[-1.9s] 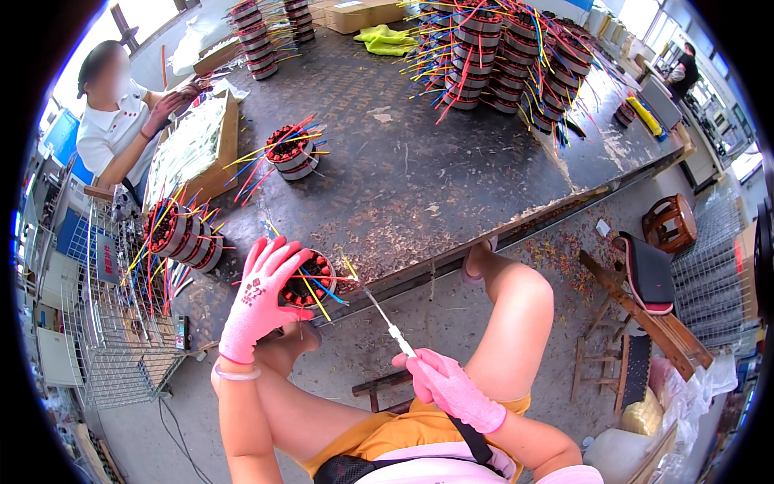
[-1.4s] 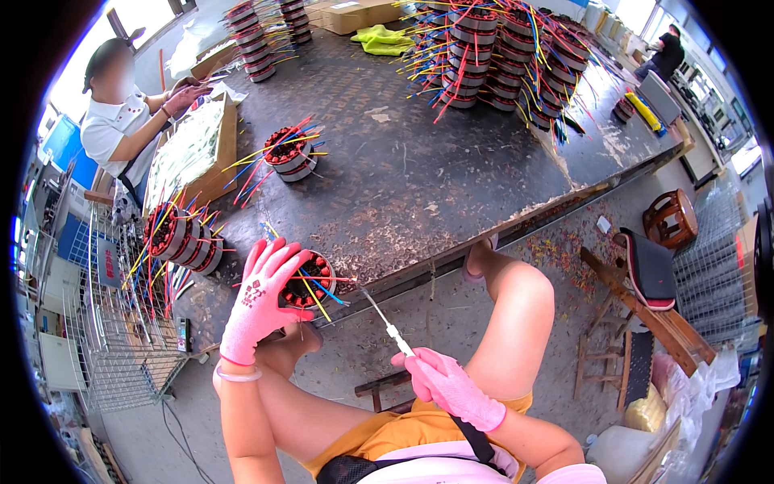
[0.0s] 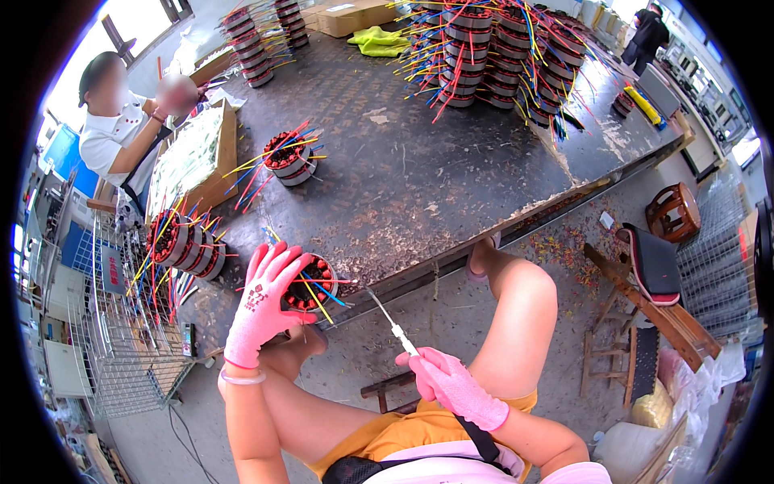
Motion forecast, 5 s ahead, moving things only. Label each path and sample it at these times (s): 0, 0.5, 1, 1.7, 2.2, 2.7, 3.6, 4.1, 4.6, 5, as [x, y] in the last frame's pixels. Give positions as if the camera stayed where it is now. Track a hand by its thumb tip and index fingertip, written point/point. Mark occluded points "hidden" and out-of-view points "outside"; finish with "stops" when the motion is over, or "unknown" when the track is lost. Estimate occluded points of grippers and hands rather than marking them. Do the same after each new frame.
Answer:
gas welding torch with thin nozzle: [403, 338] [399, 338] [399, 338] [402, 338] [414, 333] [453, 345] [451, 363] [445, 372] [440, 372] [439, 372]
motor stator with colored wires: [307, 284] [307, 285] [307, 284] [307, 284] [309, 285] [278, 293] [289, 300] [276, 291] stops
left hand: [311, 318]/[309, 258] [310, 319]/[309, 258] [311, 318]/[308, 257] [310, 317]/[309, 258] [314, 316]/[310, 259] [296, 315]/[266, 271] [328, 348]/[280, 261] [286, 312]/[259, 277] [280, 309]/[257, 277] [280, 309]/[258, 278]
right hand: [414, 356]/[398, 361] [413, 357]/[397, 363] [412, 356]/[396, 362] [414, 356]/[398, 362] [427, 354]/[408, 358] [477, 374]/[446, 372] [476, 396]/[441, 393] [474, 405]/[437, 401] [468, 403]/[432, 402] [467, 402]/[431, 401]

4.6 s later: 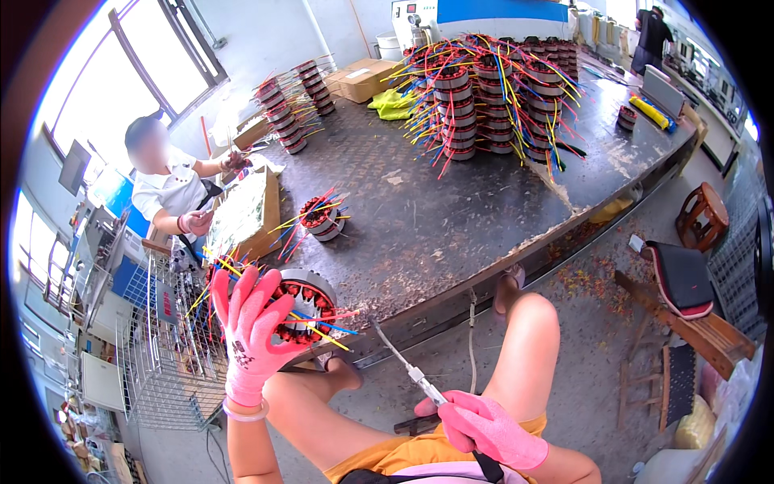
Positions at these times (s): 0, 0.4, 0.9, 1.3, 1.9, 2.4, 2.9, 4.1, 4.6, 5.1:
gas welding torch with thin nozzle: [423, 382] [422, 382] [421, 383] [422, 383] [475, 334] [487, 263] [489, 264] [486, 265] [482, 267] [476, 282]
motor stator with colored wires: [300, 310] [300, 310] [298, 311] [299, 311] [311, 313] [313, 219] [310, 207] stops
left hand: [304, 329]/[285, 301] [304, 329]/[286, 301] [303, 329]/[281, 302] [302, 330]/[284, 303] [345, 344]/[298, 287] [332, 238]/[302, 206] [324, 220]/[297, 197] [326, 220]/[307, 196] [300, 207]/[287, 186] [241, 284]/[220, 257]
right hand: [444, 409]/[419, 410] [443, 408]/[418, 409] [442, 409]/[417, 410] [442, 408]/[418, 409] [492, 356]/[464, 357] [499, 277]/[478, 287] [501, 275]/[482, 282] [495, 279]/[483, 290] [496, 279]/[480, 284] [488, 299]/[470, 306]

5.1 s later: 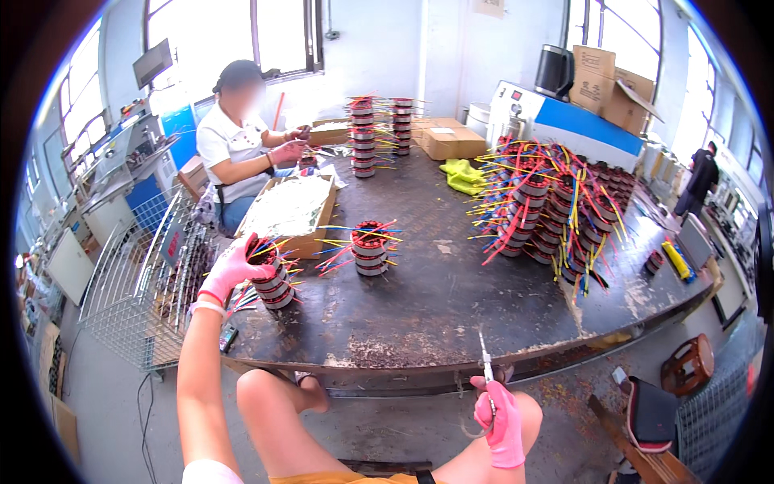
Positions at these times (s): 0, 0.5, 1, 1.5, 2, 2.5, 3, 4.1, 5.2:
gas welding torch with thin nozzle: [487, 365] [427, 410] [403, 422] [395, 422] stops
motor stator with colored wires: [261, 257] [333, 325] [343, 340] [341, 341] [340, 340] [341, 340] [341, 340] hidden [341, 341]
left hand: [271, 275]/[259, 238] [342, 353]/[335, 299] [341, 367]/[346, 313] stops
right hand: [493, 383]/[472, 383] [431, 428]/[417, 428] [407, 439]/[396, 440] [399, 438]/[388, 441] [398, 440]/[385, 440] [397, 440]/[385, 441] [397, 439]/[384, 442] stops

